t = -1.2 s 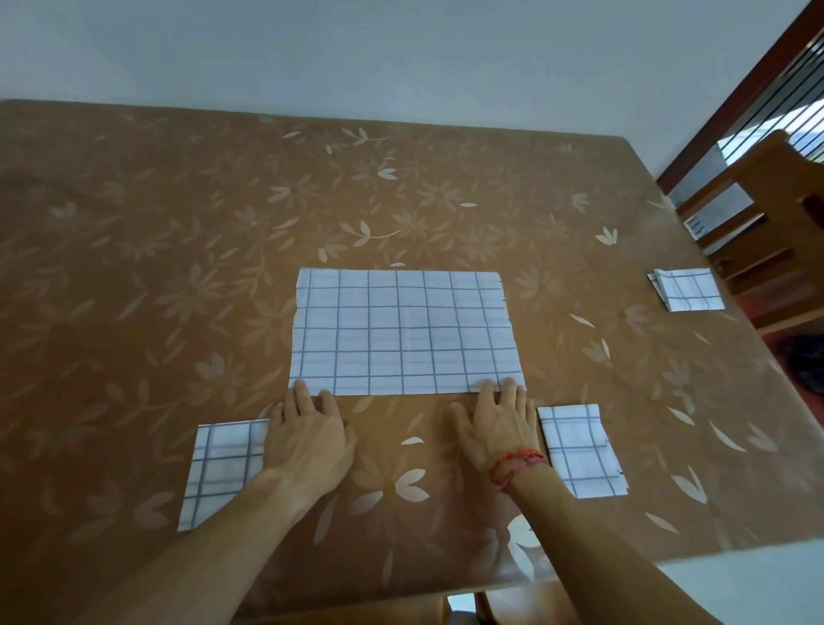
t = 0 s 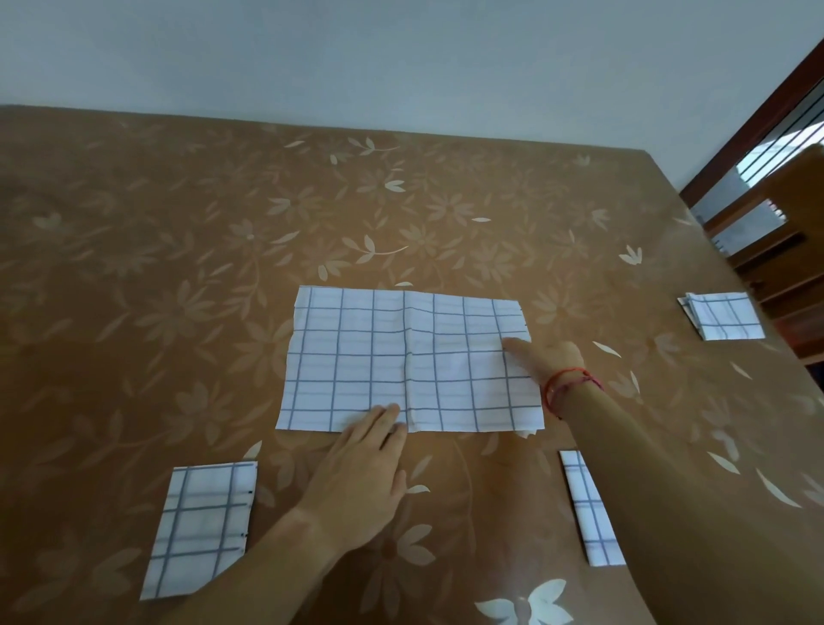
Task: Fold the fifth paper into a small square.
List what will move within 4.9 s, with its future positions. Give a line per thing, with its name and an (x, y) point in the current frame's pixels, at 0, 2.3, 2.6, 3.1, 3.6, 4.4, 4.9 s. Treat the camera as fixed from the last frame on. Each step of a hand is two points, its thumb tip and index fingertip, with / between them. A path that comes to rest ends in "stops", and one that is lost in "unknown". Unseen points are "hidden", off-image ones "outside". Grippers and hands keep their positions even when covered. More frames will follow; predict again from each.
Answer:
white grid-patterned paper: (409, 361) (403, 455) (400, 425) stops
left hand: (412, 450)/(413, 399) (318, 473)/(300, 495) (338, 460)/(332, 396) (342, 466)/(340, 421) (373, 552)/(373, 494) (336, 549)/(332, 495) (326, 538)/(335, 472)
right hand: (502, 340)/(517, 360) (475, 466)/(490, 469) (474, 426)/(480, 429) (466, 422)/(490, 403) (405, 517)/(427, 472) (341, 555)/(348, 489) (395, 554)/(419, 497)

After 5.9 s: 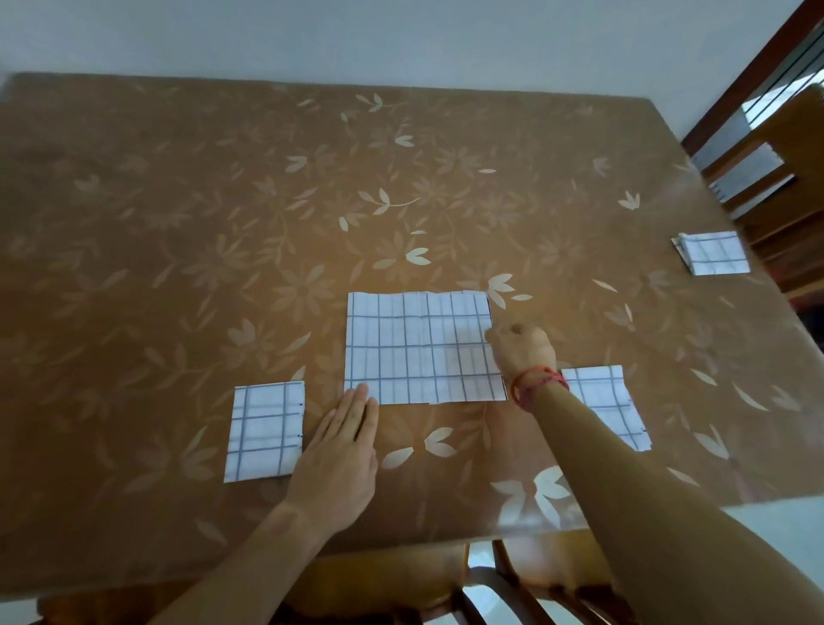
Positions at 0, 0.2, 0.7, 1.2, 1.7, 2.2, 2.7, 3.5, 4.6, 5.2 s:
white grid-patterned paper: (422, 347) (424, 345) (424, 346) (427, 345) (446, 360) (441, 371) (433, 403) (422, 357) (409, 355) (409, 355)
left hand: (375, 433)/(372, 383) (370, 440)/(368, 396) (369, 442)/(367, 402) (375, 438)/(372, 386) (422, 428)/(413, 373) (412, 420)/(418, 368) (370, 443)/(399, 388) (370, 375)/(366, 358) (365, 369)/(355, 338) (368, 370)/(364, 328)
right hand: (495, 342)/(501, 357) (483, 325)/(486, 336) (471, 332)/(489, 342) (472, 339)/(483, 340) (480, 381)/(486, 383) (474, 436)/(502, 415) (491, 437)/(491, 406) (477, 370)/(494, 380) (386, 364)/(397, 323) (429, 356)/(444, 310)

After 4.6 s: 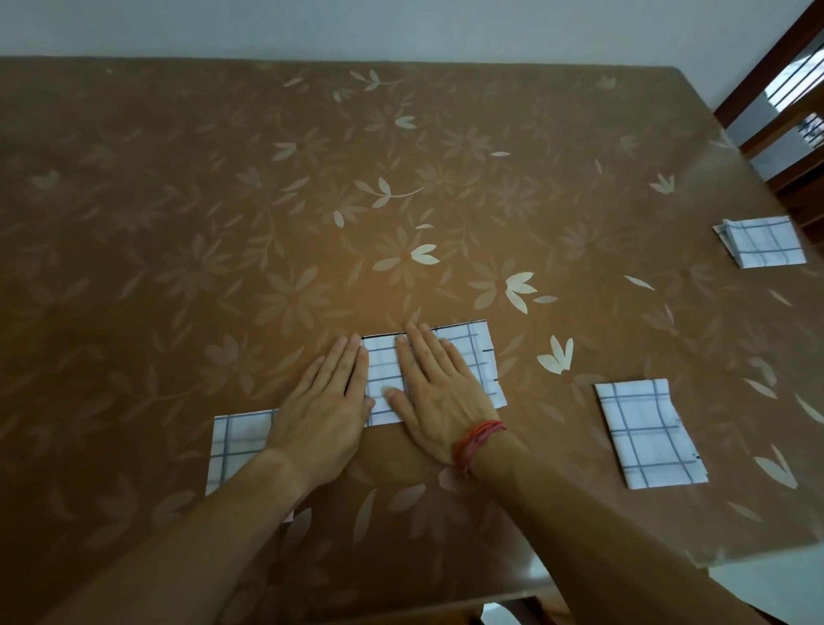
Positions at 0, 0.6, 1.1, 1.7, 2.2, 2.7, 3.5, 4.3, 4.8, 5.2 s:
white grid-patterned paper: (418, 374) (418, 374) (418, 374) (416, 374) (452, 380) (456, 450) (449, 472) (455, 435) (452, 428) (458, 428)
right hand: (390, 385)/(403, 334) (441, 376)/(456, 318) unknown

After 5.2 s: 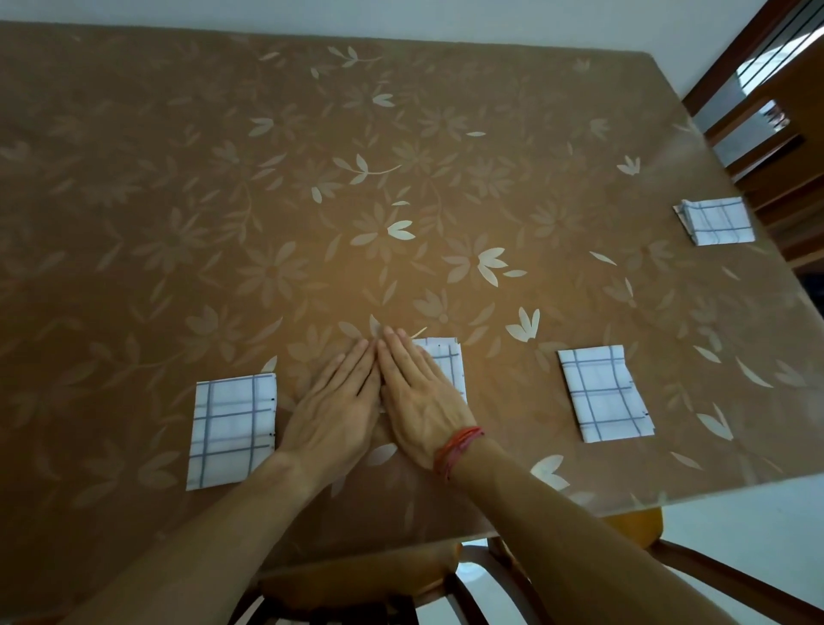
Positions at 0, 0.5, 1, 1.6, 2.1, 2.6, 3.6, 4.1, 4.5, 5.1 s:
white grid-patterned paper: (431, 367) (431, 367) (431, 367) (407, 369) (392, 378) hidden hidden hidden hidden hidden
left hand: (374, 391)/(376, 352) (367, 397)/(375, 354) (387, 384)/(392, 332) (375, 370)/(399, 321) (385, 352)/(373, 313) (188, 400)/(199, 383) unknown
right hand: (387, 380)/(383, 341) (432, 385)/(436, 340) (429, 389)/(439, 342) (423, 382)/(417, 315) (446, 404)/(456, 389) (358, 363)/(355, 380) unknown

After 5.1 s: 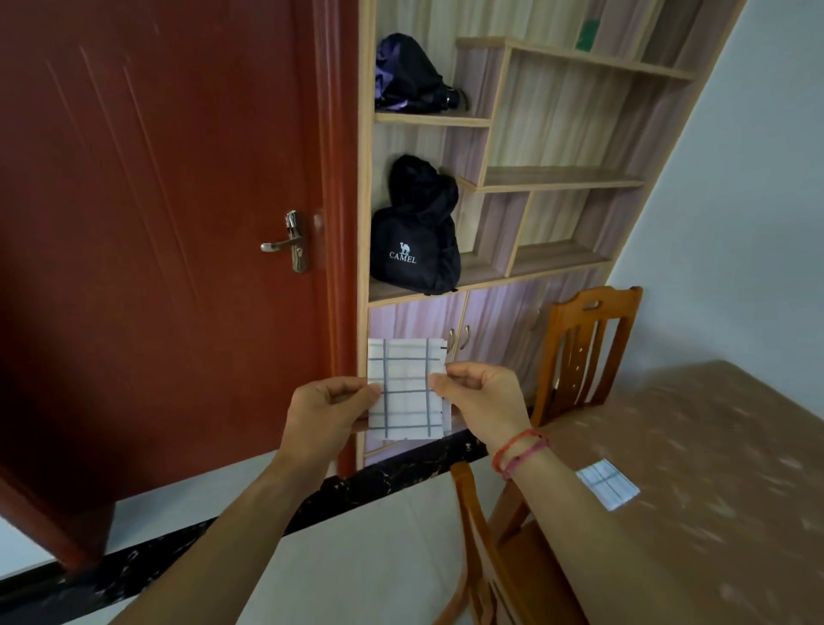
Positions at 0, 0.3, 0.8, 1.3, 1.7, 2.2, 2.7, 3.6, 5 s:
white grid-patterned paper: (407, 388) (390, 326) (437, 247) (513, 231) (548, 235) (646, 267) (709, 301) (754, 351) (751, 347)
left hand: (377, 386)/(382, 390) (370, 349)/(374, 350) (416, 273)/(421, 273) (501, 269)/(507, 270) (549, 288)/(557, 289) (637, 324)/(641, 326) (682, 361)/(685, 361) (717, 401)/(720, 397) (714, 405)/(727, 409)
right hand: (431, 376)/(432, 371) (410, 326)/(414, 321) (448, 264)/(451, 263) (529, 273)/(533, 273) (579, 296)/(583, 291) (674, 352)/(678, 353) (726, 390)/(730, 386) (766, 434)/(764, 431) (716, 399)/(732, 409)

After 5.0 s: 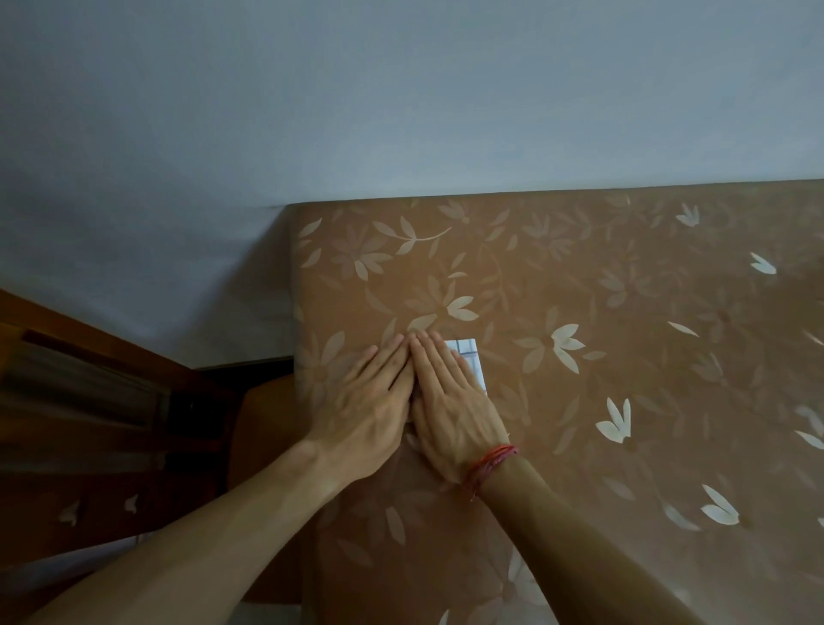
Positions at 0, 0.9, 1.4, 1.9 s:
white grid-patterned paper: (457, 363) (457, 363) (457, 363) (428, 391)
left hand: (406, 388)/(412, 350) (396, 405)/(392, 350) (367, 364)/(372, 352) (372, 362)/(383, 353)
right hand: (404, 388)/(417, 342) (453, 418)/(471, 360) (503, 346)/(485, 381) (497, 324)/(477, 366)

